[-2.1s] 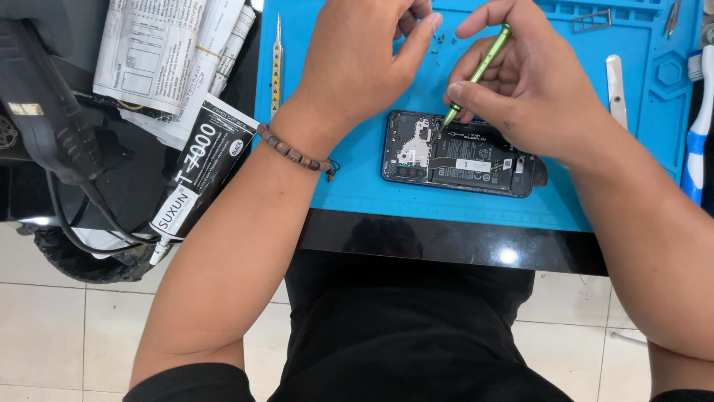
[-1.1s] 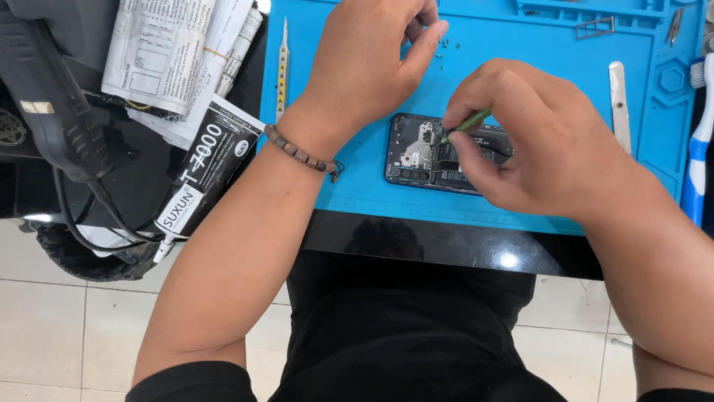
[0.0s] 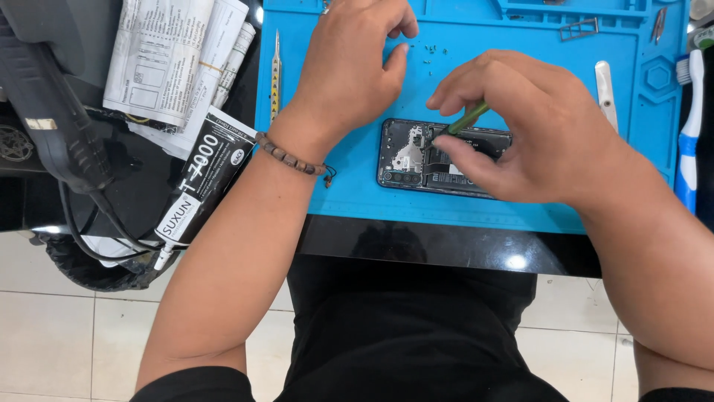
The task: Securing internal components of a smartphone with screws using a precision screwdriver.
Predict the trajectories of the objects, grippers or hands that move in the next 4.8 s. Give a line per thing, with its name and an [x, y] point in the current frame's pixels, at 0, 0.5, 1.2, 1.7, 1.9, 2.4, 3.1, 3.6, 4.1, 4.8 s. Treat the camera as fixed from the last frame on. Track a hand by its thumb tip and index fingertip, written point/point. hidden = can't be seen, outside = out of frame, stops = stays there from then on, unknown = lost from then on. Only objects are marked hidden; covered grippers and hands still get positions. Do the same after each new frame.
green precision screwdriver: [469, 117] [463, 120] [462, 127] [464, 124] [458, 121] [457, 123] [458, 127] [456, 124] [454, 126] hidden
left hand: [401, 46]/[404, 41] [414, 38]/[405, 47] [406, 34]/[413, 26] [414, 33]/[417, 31] [415, 34]/[417, 32] [415, 36]/[415, 36] [417, 37]/[417, 35] [416, 40]/[418, 37] [414, 44]/[423, 33] [420, 38]/[425, 29]
right hand: [445, 136]/[454, 111] [440, 145]/[451, 114] [424, 141]/[459, 122] [426, 137]/[460, 117] [436, 146]/[447, 107] [439, 141]/[444, 112] [420, 145]/[449, 110] [436, 140]/[445, 112] [440, 135]/[445, 117] [428, 139]/[453, 133]

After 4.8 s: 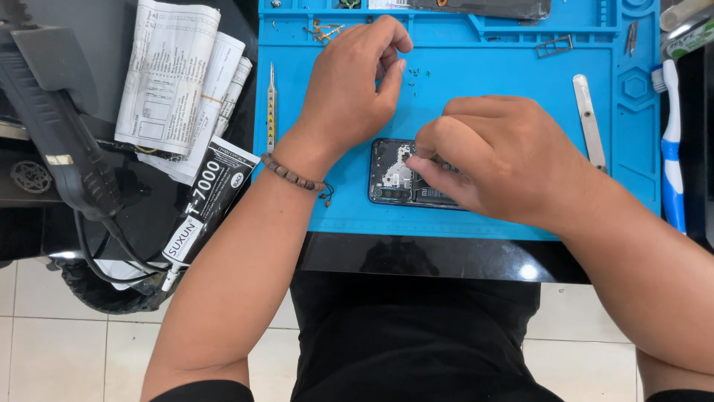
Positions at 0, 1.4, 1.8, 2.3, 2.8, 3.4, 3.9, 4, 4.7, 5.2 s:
right hand: [411, 157]/[432, 151] [427, 163]/[426, 145] [405, 165]/[429, 143] [402, 168]/[392, 96] [417, 161]/[427, 149] [407, 160]/[432, 139] [406, 157]/[431, 140] [402, 163]/[437, 143] [412, 160]/[422, 141] [414, 156]/[429, 133]

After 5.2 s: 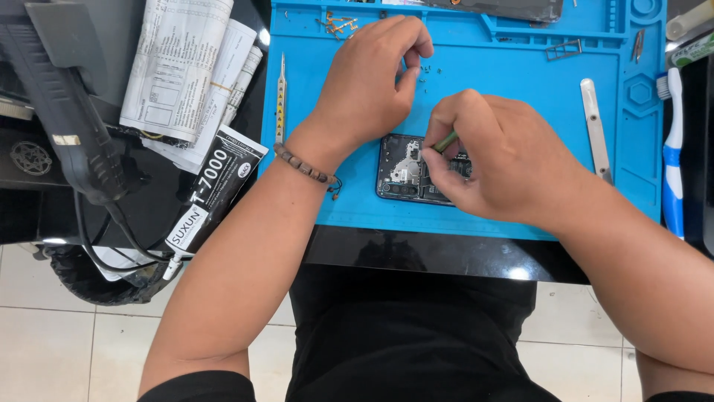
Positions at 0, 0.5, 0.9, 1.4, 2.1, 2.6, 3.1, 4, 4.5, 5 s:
green precision screwdriver: [445, 142] [444, 144] [444, 137] [449, 136] [454, 142] [535, 44] [537, 34] [531, 49] [450, 152] [446, 151]
left hand: [411, 67]/[424, 60] [410, 66]/[424, 56] [415, 72]/[426, 61] [413, 74]/[426, 63] [415, 70]/[425, 64] [438, 51]/[432, 34] [438, 47]/[431, 25] [441, 43]/[438, 24] [422, 44]/[409, 54] [424, 50]/[408, 58]
right hand: [427, 151]/[444, 128] [423, 149]/[442, 129] [428, 154]/[440, 126] [437, 148]/[424, 126] [427, 154]/[436, 122] [501, 41]/[551, 14] [513, 29]/[564, 4] [504, 37]/[561, 19] [423, 164]/[441, 128] [418, 166]/[433, 133]

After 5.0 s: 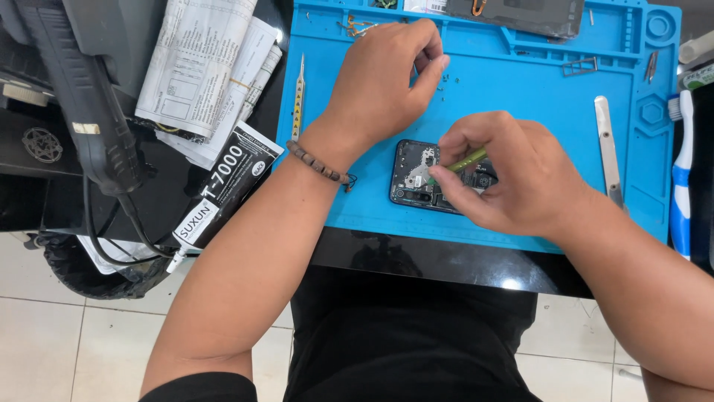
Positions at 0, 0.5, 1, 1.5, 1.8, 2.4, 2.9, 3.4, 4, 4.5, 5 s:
green precision screwdriver: [465, 161] [463, 165] [461, 169] [447, 174] [455, 170] [447, 180] [454, 171] [453, 172] [449, 178] hidden hidden
left hand: [446, 60]/[430, 68] [446, 62]/[431, 70] [445, 63]/[431, 71] [445, 63]/[431, 71] [447, 62]/[433, 71] [447, 63]/[433, 70] [447, 62]/[432, 71] [447, 62]/[433, 71] [439, 55]/[432, 64] [428, 73]/[433, 74] [442, 76]/[441, 77]
right hand: [436, 175]/[454, 142] [435, 178]/[448, 153] [434, 181]/[444, 157] [422, 191]/[430, 156] [420, 185]/[444, 157] [413, 191]/[440, 168] [421, 189]/[443, 161] [419, 186]/[444, 159] [420, 190]/[440, 163] [408, 205]/[427, 188] [412, 192]/[430, 174]

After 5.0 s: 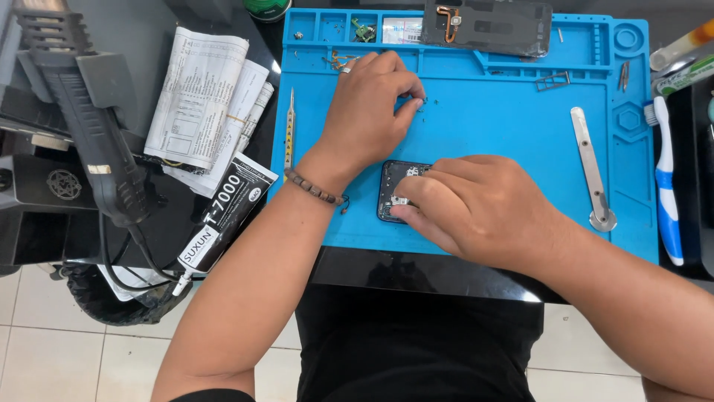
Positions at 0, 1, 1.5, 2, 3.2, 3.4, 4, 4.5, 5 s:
green precision screwdriver: hidden [427, 188] [426, 188] [425, 187] [421, 189] [429, 182] [523, 77] [523, 80] [518, 84]
left hand: [421, 99]/[421, 100] [402, 90]/[406, 88] [402, 93]/[410, 87] [405, 94]/[412, 91] [405, 95]/[414, 92] [407, 96]/[416, 94] [433, 89]/[428, 66] [433, 90]/[427, 69] [442, 102]/[434, 82]
right hand: [391, 209]/[407, 192] [401, 197]/[413, 174] [400, 199]/[410, 175] [401, 199]/[407, 176] [408, 195]/[402, 178] [406, 196]/[410, 166] [491, 81]/[576, 9] [486, 83]/[552, 40] [483, 86]/[535, 57]

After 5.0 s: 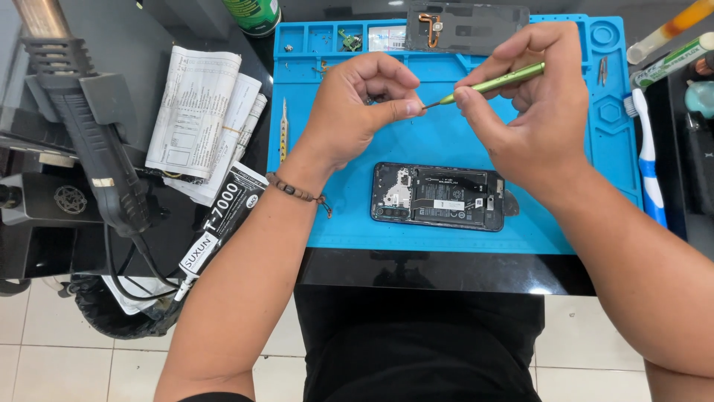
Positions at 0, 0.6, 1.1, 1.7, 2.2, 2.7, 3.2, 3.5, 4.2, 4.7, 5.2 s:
green precision screwdriver: [491, 85] [469, 132] [428, 191] [426, 191] [419, 201] [423, 202] [424, 200] [423, 198] [425, 197] [421, 204] [418, 201]
left hand: [424, 106]/[414, 87] [401, 78]/[401, 83] [405, 94]/[397, 100] stops
right hand: [459, 88]/[504, 60] [439, 141]/[467, 105] [405, 203]/[409, 183] [403, 204]/[403, 183] [390, 223]/[407, 191] [399, 218]/[414, 197] [402, 213]/[412, 196] [409, 212]/[410, 189] [402, 207]/[411, 194] [403, 211]/[404, 196] [407, 210]/[401, 193]

